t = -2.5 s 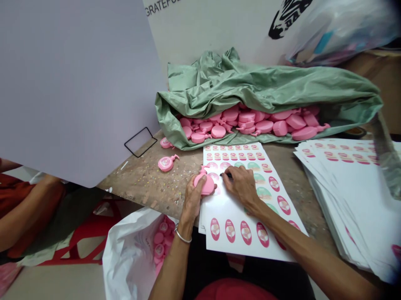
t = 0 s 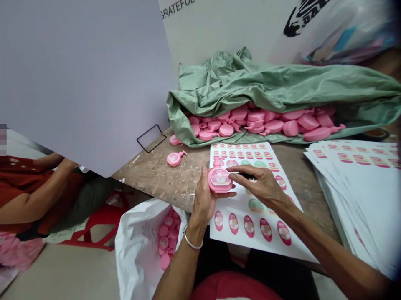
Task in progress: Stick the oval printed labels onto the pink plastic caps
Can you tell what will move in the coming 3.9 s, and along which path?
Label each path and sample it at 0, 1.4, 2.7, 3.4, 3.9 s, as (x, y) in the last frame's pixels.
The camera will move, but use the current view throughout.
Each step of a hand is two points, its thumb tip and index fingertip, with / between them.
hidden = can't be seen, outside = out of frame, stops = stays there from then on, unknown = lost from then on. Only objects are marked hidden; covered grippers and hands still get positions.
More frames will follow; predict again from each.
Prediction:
pink plastic cap: (220, 180) (201, 176) (175, 165) stops
small black peeling tool: (246, 175) (235, 147) (235, 182) stops
pink oval printed label: (220, 177) (202, 174) (175, 165) stops
left hand: (205, 167)/(223, 170) (192, 166)/(195, 167) (224, 164)/(221, 162) stops
right hand: (230, 176)/(227, 171) (223, 152)/(231, 140) (232, 182)/(233, 183) stops

